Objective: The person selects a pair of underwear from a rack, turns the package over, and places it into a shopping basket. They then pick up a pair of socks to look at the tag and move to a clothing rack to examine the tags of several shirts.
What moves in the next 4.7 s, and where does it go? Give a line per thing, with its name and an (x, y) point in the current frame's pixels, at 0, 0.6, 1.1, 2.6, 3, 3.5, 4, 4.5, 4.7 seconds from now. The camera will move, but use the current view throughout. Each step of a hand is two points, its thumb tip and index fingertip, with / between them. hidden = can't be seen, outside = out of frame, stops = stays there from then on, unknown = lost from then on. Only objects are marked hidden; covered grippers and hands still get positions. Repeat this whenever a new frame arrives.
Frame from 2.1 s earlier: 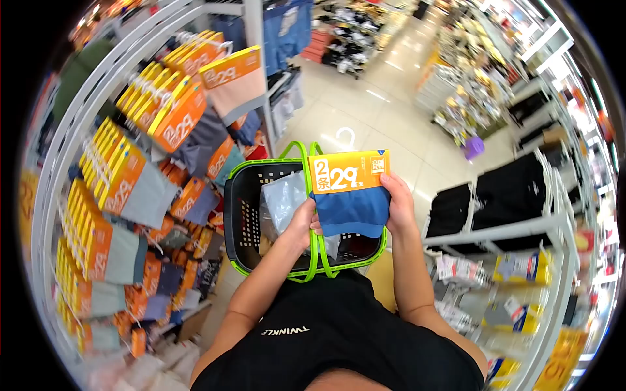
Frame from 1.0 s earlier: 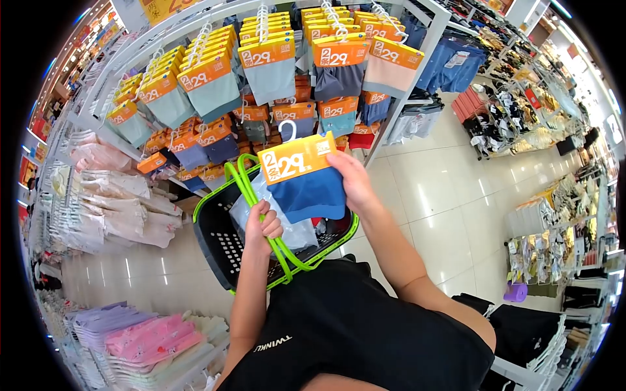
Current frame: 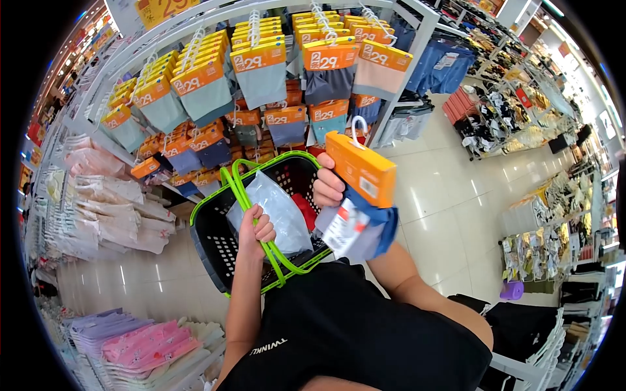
black shopping basket with green handles: (266, 221) (247, 229) (237, 240) (180, 269) (159, 282) (150, 271) (145, 256) stops
blue underwear pack with orange card: (360, 195) (329, 192) (287, 210) (194, 238) (170, 195) (194, 202) (185, 195) stops
red underwear pack with orange card: (304, 209) hidden hidden hidden (168, 262) (157, 250) (152, 234) stops
pale blue plastic bag: (274, 213) (251, 218) (230, 230) (172, 265) (156, 277) (149, 266) (144, 254) stops
left hand: (255, 205)/(255, 218) (245, 211)/(247, 223) (234, 216)/(244, 219) (171, 253)/(175, 253) (150, 270)/(154, 275) (140, 275)/(143, 278) (137, 268)/(139, 270) stops
right hand: (350, 160)/(336, 168) (291, 181)/(293, 193) (305, 175)/(290, 178) (194, 224)/(195, 221) (172, 185)/(175, 181) (192, 194)/(196, 192) (185, 190)/(189, 187) (182, 189)/(186, 184) (182, 189)/(184, 183)

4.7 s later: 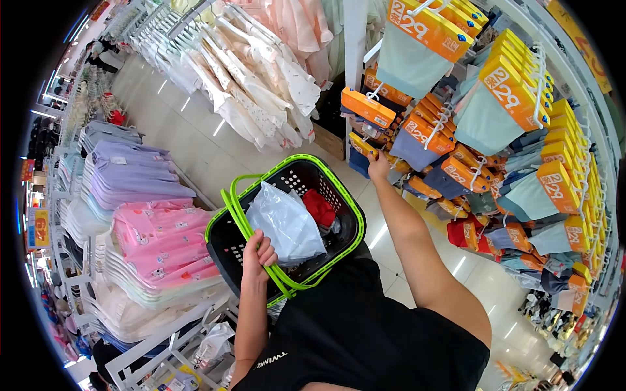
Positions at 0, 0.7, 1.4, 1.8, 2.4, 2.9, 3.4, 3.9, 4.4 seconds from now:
black shopping basket with green handles: (285, 228) (287, 227) (303, 213) (306, 245) (331, 309) (365, 322) (400, 335) (409, 345) (402, 346)
blue underwear pack with orange card: (362, 154) (366, 151) (366, 140) (363, 145) stops
red underwear pack with orange card: (319, 208) (321, 211) (345, 198) (355, 233) (372, 290) (400, 310) (397, 250) (397, 255) (399, 278)
pale blue plastic bag: (285, 224) (293, 220) (310, 203) (319, 235) (325, 256) (301, 264) (377, 346) (390, 353) (379, 352)
brown garment: hidden hidden hidden hidden hidden (367, 308) (403, 321) (417, 330) (408, 334)
left hand: (259, 231)/(258, 241) (270, 227)/(269, 235) (284, 211)/(281, 227) (302, 241)/(298, 254) (319, 308)/(313, 319) (355, 328)/(348, 338) (385, 344)/(378, 353) (398, 357)/(390, 364) (399, 343)/(392, 353)
right hand: (369, 154)/(376, 149) (372, 154)/(380, 150) (378, 149)/(383, 153) (358, 218)/(363, 205) (358, 244)/(360, 242) (309, 271)/(307, 263) (391, 258)/(390, 240) (404, 250)/(403, 248) (406, 273)/(406, 268)

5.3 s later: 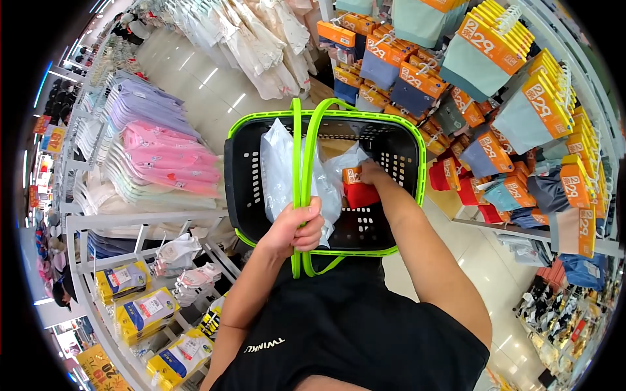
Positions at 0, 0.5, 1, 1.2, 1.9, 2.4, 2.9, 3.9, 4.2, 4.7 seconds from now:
black shopping basket with green handles: (325, 183) (309, 169) (323, 172) (347, 183) (444, 277) (443, 280) (431, 280) (438, 270) stops
red underwear pack with orange card: (359, 186) (354, 182) (381, 161) (429, 173) (525, 288) (517, 305) (504, 304) (522, 342) (515, 339) (507, 329)
pale blue plastic bag: (298, 181) (284, 163) (297, 153) (325, 161) (436, 278) (431, 272) (420, 270) (433, 277) stops
brown garment: (335, 151) (318, 143) hidden hidden hidden hidden hidden (453, 269) hidden hidden
left hand: (315, 204)/(305, 219) (304, 169)/(296, 185) (334, 147)/(329, 158) (356, 158)/(355, 168) (442, 244)/(446, 254) (454, 250)/(453, 265) (442, 248)/(444, 261) (444, 251)/(438, 257) (444, 250)/(437, 258) (440, 247)/(435, 255)
right hand: (360, 175)/(363, 166) (359, 177)/(360, 169) (414, 156)/(420, 129) (468, 166)/(476, 145) (554, 280)/(559, 256) (547, 298)/(553, 278) (532, 299)/(539, 278) (535, 309)/(529, 317) (529, 309)/(521, 318) (521, 308)/(512, 304)

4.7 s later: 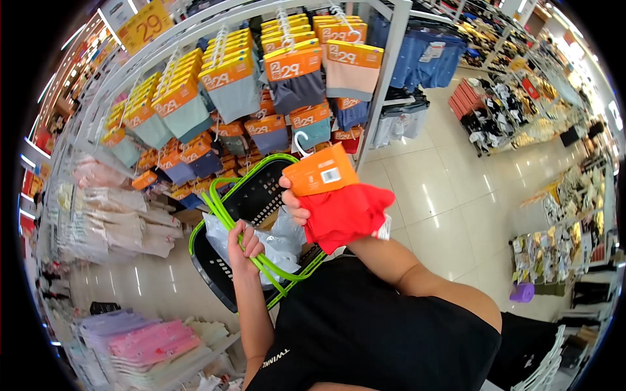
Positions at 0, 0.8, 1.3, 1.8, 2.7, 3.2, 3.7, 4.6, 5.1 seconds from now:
black shopping basket with green handles: (262, 230) (297, 216) (333, 189) (332, 183) (309, 188) (274, 214) (241, 244) (195, 316) (190, 325)
red underwear pack with orange card: (335, 195) (374, 169) (375, 162) (358, 151) (346, 146) stops
pale blue plastic bag: (264, 239) (296, 224) (336, 197) (337, 190) (311, 191) (264, 219) (266, 216) (178, 275) (191, 263)
brown garment: hidden (301, 206) (333, 176) (330, 172) (306, 176) (268, 224) (233, 272) (214, 286) (199, 342)
left hand: (239, 224)/(241, 231) (274, 206)/(273, 211) (302, 195)/(303, 202) (307, 194)/(310, 201) (292, 191)/(295, 199) (270, 196)/(272, 204) (254, 202)/(255, 212) (186, 264)/(193, 274) (170, 283)/(179, 296)
right hand: (315, 173)/(293, 184) (391, 158)/(391, 152) (382, 151)/(383, 147) (364, 139)/(367, 135) (347, 174)/(343, 174) (287, 211)/(284, 203) (283, 249)/(272, 249) (213, 274)/(207, 278) (219, 302)/(211, 306)

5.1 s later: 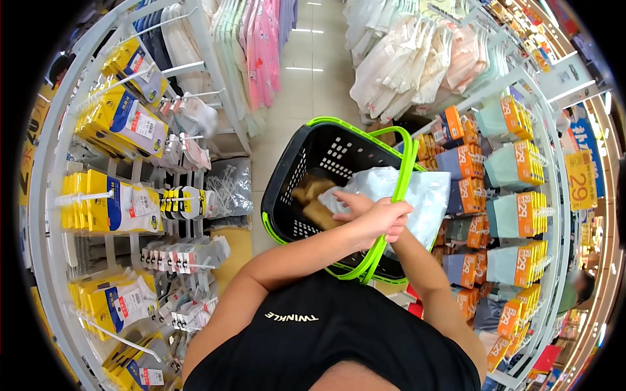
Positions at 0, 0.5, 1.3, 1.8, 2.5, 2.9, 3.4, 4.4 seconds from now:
black shopping basket with green handles: (344, 199) (341, 190) (329, 284) (313, 360) outside outside outside outside
pale blue plastic bag: (396, 200) (356, 187) (337, 267) (310, 354) outside outside outside outside
brown garment: (317, 200) (299, 206) (327, 315) (324, 375) outside outside outside outside
left hand: (411, 206)/(395, 216) (390, 183)/(383, 190) (330, 263)/(339, 269) (311, 346)/(321, 348) outside outside outside outside
right hand: (343, 215)/(338, 200) (366, 219)/(363, 208) (323, 267)/(326, 279) (304, 355)/(311, 357) outside outside outside outside

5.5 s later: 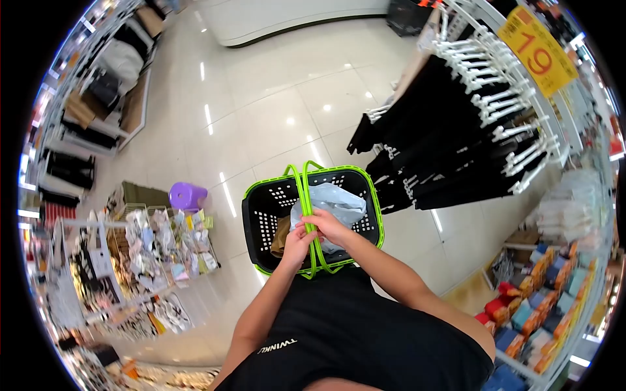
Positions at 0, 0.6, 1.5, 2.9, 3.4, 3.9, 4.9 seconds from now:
black shopping basket with green handles: (313, 220) (326, 223) (321, 227) (277, 79) (301, 47) (316, 36) (339, 97)
pale blue plastic bag: (330, 208) (344, 222) (340, 226) (292, 77) (308, 51) (311, 40) (334, 104)
brown garment: (282, 237) (292, 215) (289, 216) (248, 83) (279, 48) (302, 31) (344, 83)
left hand: (315, 233)/(319, 229) (328, 237)/(333, 237) (318, 241)/(323, 240) (276, 86)/(278, 85) (268, 53)/(272, 56) (272, 33)/(274, 36) (287, 27)/(285, 28)
right hand: (304, 218)/(301, 220) (326, 220)/(323, 223) (318, 224)/(316, 226) (277, 70)/(274, 74) (310, 42)/(308, 44) (331, 35)/(329, 35) (342, 93)/(341, 96)

